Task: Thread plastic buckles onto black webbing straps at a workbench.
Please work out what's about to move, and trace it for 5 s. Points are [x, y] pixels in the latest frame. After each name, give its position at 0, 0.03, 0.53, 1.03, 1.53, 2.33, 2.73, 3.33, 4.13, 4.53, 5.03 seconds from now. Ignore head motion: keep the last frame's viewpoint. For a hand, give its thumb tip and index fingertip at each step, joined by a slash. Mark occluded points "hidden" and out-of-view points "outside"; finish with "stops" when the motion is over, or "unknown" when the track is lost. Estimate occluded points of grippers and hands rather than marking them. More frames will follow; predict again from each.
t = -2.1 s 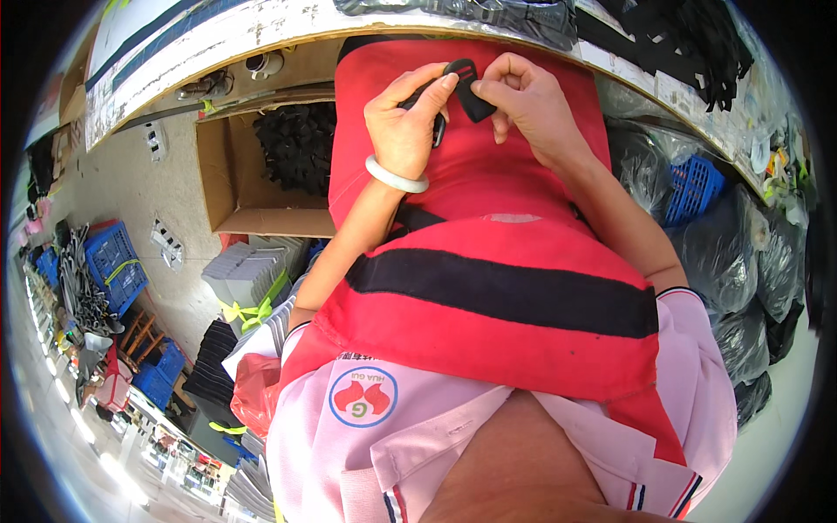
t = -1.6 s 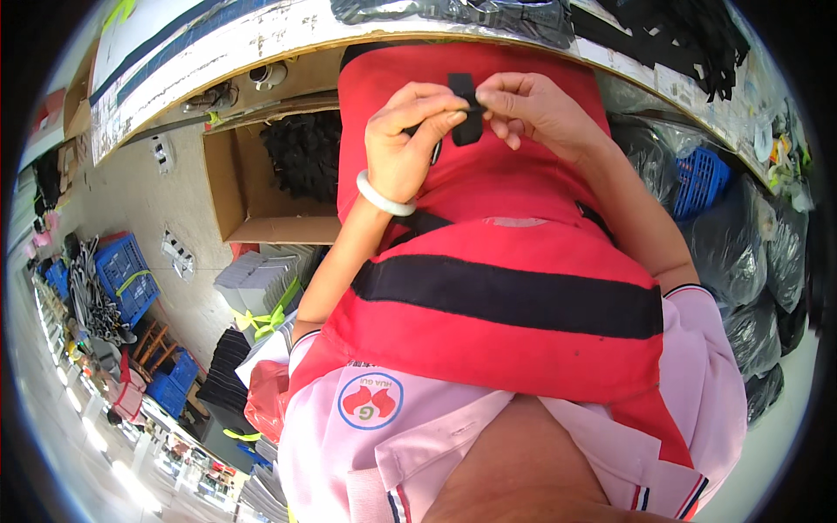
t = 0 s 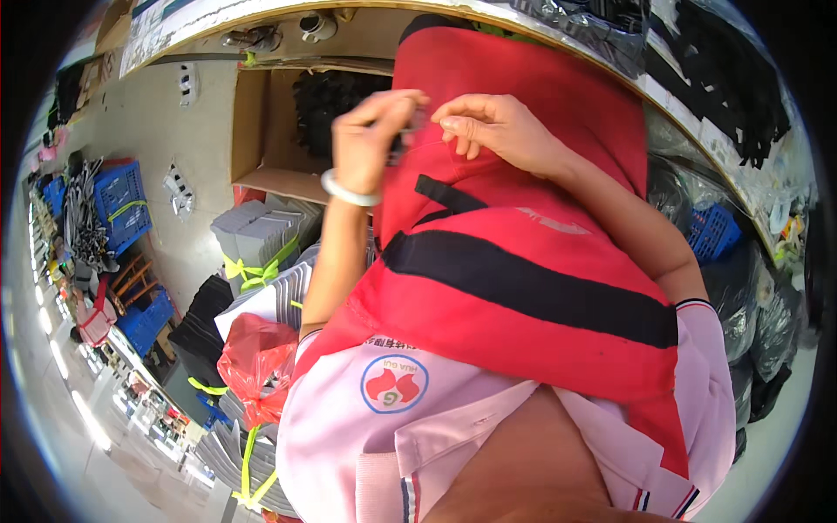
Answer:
black webbing strap: hidden hidden hidden [669, 39] [578, 136] [568, 125] [556, 129] [540, 106] [520, 119] [512, 121] [503, 123]
black plastic buckle: [435, 119] [435, 119] [491, 125] [514, 107] [535, 73] [527, 82] [522, 95] [514, 78] [522, 121] [517, 120] [507, 129]
left hand: [388, 103]/[402, 98] [415, 101]/[429, 95] [492, 139]/[494, 131] [503, 98]/[514, 113] [530, 87]/[533, 92] [519, 98]/[519, 84] [518, 107]/[517, 92] [508, 81]/[508, 76] [514, 128]/[520, 115] [505, 126]/[512, 113] [493, 133]/[499, 120]
right hand: [448, 128]/[441, 126] [449, 124]/[443, 125] [506, 129]/[503, 130] [669, 40]/[675, 32] [570, 93]/[563, 94] [560, 84]/[548, 90] [543, 85]/[525, 81] [550, 93]/[550, 99] [539, 103]/[536, 100] [529, 103]/[521, 91] [519, 99]/[511, 93]

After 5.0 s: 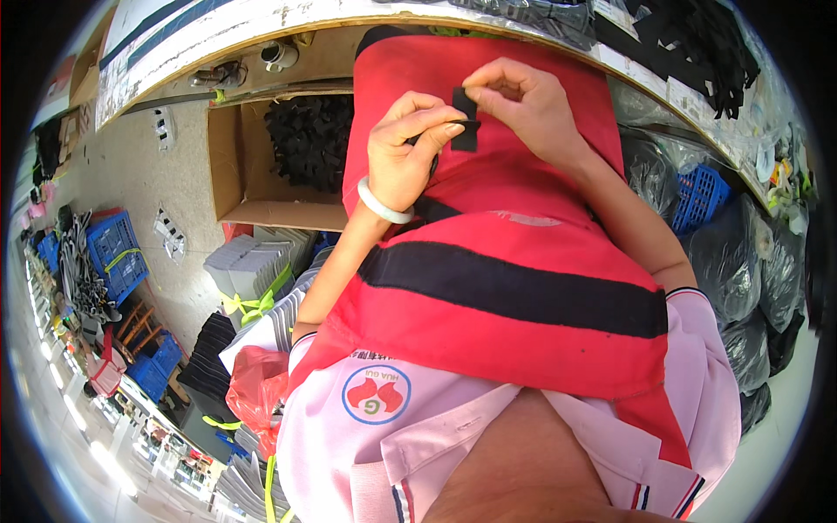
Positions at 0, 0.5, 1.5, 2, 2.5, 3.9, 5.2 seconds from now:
black webbing strap: hidden hidden hidden hidden [530, 136] [505, 92] [491, 117]
black plastic buckle: hidden hidden [427, 88] [489, 122] [486, 96] [483, 79] [500, 127]
left hand: [456, 131]/[459, 117] [353, 127]/[376, 115] [423, 83]/[439, 82] [490, 124]/[495, 111] [486, 105]/[486, 92] [478, 82]/[483, 81] [489, 131]/[498, 121]
right hand: [476, 93]/[468, 88] [432, 137]/[422, 128] [554, 93]/[546, 73] [689, 52]/[691, 41] [543, 123]/[530, 112] [525, 85]/[520, 85] [507, 99]/[506, 89]

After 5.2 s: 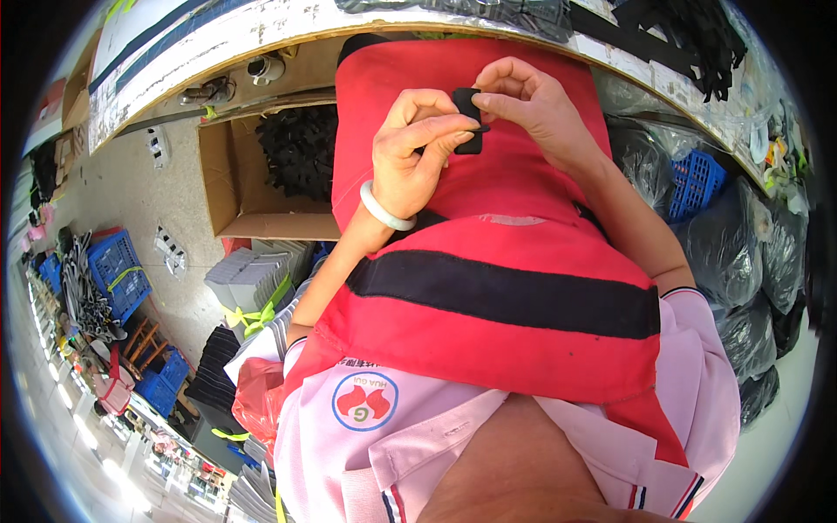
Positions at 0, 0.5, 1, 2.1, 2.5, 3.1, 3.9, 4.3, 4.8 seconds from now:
black webbing strap: hidden hidden hidden hidden hidden [645, 3] [514, 107] [483, 83] [481, 77]
black plastic buckle: hidden hidden [450, 94] [478, 119] [469, 93] [474, 92] [478, 61] [474, 77] [464, 58]
left hand: [465, 135]/[473, 123] [288, 168]/[293, 154] [401, 91]/[433, 87] [467, 113]/[474, 115] [460, 96]/[468, 98] [469, 94]/[477, 97] [475, 81]/[475, 64] [463, 83]/[467, 74] [461, 76]/[461, 71]
right hand: [482, 100]/[481, 89] [432, 140]/[422, 130] [457, 99]/[448, 113] [625, 16]/outside outside outside [506, 68]/[500, 90] [494, 75]/[484, 74] [498, 78]/[501, 93]

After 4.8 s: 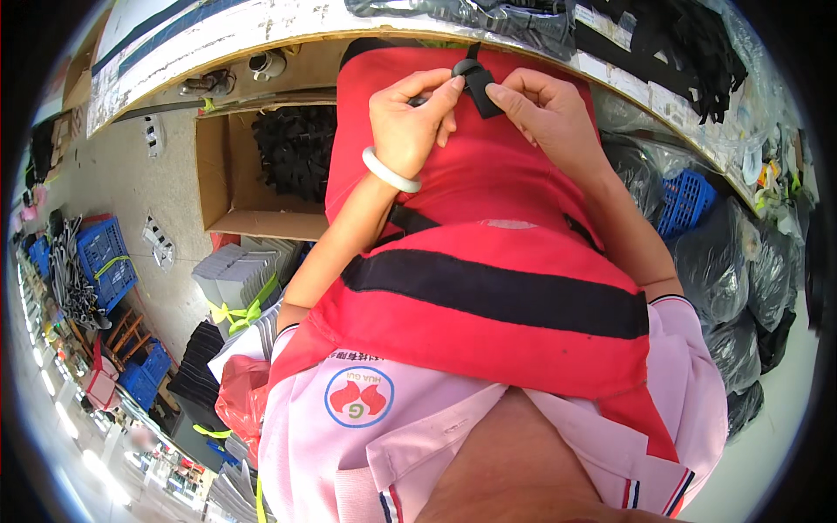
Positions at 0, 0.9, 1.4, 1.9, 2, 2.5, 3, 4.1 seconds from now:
black webbing strap: [481, 90] [472, 104] [471, 119] [474, 157] [481, 140] [473, 137] hidden hidden
black plastic buckle: [466, 71] [467, 93] [471, 121] [479, 149] [477, 144] [466, 149] hidden hidden
left hand: [462, 88]/[462, 83] [464, 105]/[463, 90] [460, 127]/[466, 111] [467, 149]/[476, 137] [465, 150]/[473, 137] [453, 157]/[459, 147] [325, 143]/[332, 118] [453, 107]/[455, 81]
right hand: [498, 93]/[500, 107] [479, 100]/[478, 111] [485, 109]/[488, 125] [496, 148]/[500, 155] [500, 137]/[503, 143] [492, 113]/[494, 105] [424, 156]/[416, 148] [473, 104]/[469, 123]

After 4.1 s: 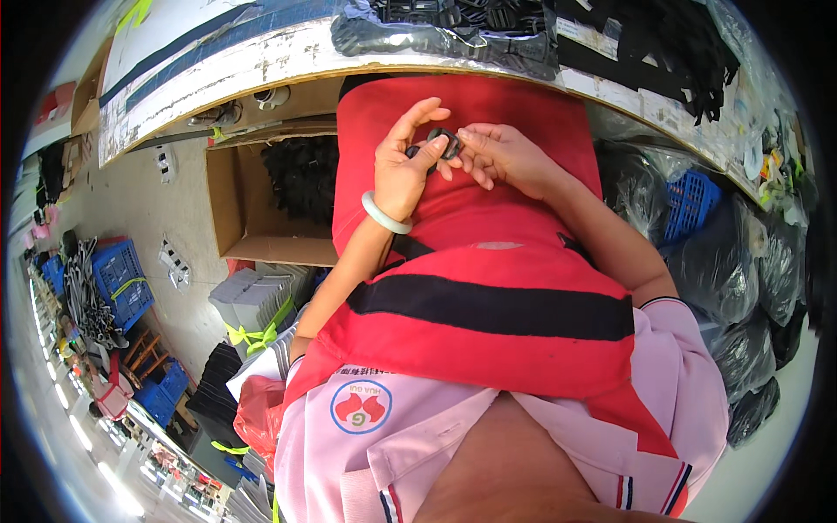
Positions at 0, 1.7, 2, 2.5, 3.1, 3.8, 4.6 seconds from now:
black webbing strap: hidden [470, 135] [459, 141] [457, 138] [448, 152] [353, 216] hidden
black plastic buckle: [445, 143] [441, 121] [439, 117] [440, 115] [452, 148] [334, 230] hidden
left hand: [444, 139]/[445, 113] [438, 131]/[437, 118] [422, 116]/[444, 124] [432, 121]/[436, 113] [444, 155]/[448, 139] [322, 221]/[332, 215] [382, 136]/[389, 124]
right hand: [464, 134]/[462, 152] [460, 106]/[452, 117] [454, 121]/[448, 113] [462, 132]/[467, 141] [462, 134]/[457, 141] [444, 173]/[440, 163] [570, 50]/[576, 38]

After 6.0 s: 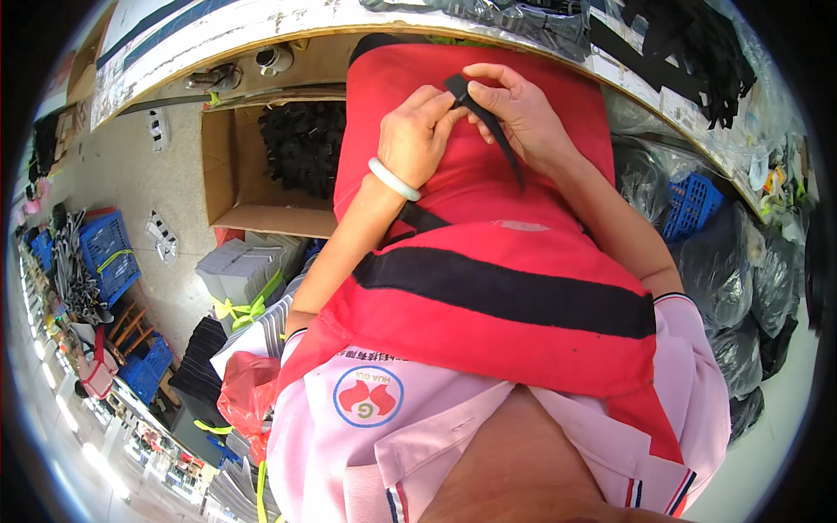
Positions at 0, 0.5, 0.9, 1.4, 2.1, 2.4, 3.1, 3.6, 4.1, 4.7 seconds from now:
black webbing strap: [494, 128] [479, 93] [473, 113] [463, 129] hidden hidden hidden hidden hidden hidden
black plastic buckle: [458, 101] [453, 83] [464, 92] [466, 122] hidden hidden hidden hidden hidden hidden
handful of black plastic buckles: hidden hidden hidden hidden hidden hidden outside outside outside [495, 3]
left hand: [454, 108]/[459, 102] [446, 91]/[454, 87] [454, 101]/[454, 87] [454, 129]/[459, 115] [320, 159]/[313, 132] outside outside outside outside [516, 23]/[519, 22]
right hand: [475, 84]/[466, 91] [494, 90]/[488, 85] [476, 99]/[478, 107] [478, 104]/[476, 104] [442, 165]/[440, 156] [451, 164]/[450, 156] [472, 146]/[468, 140] outside outside [511, 0]/outside

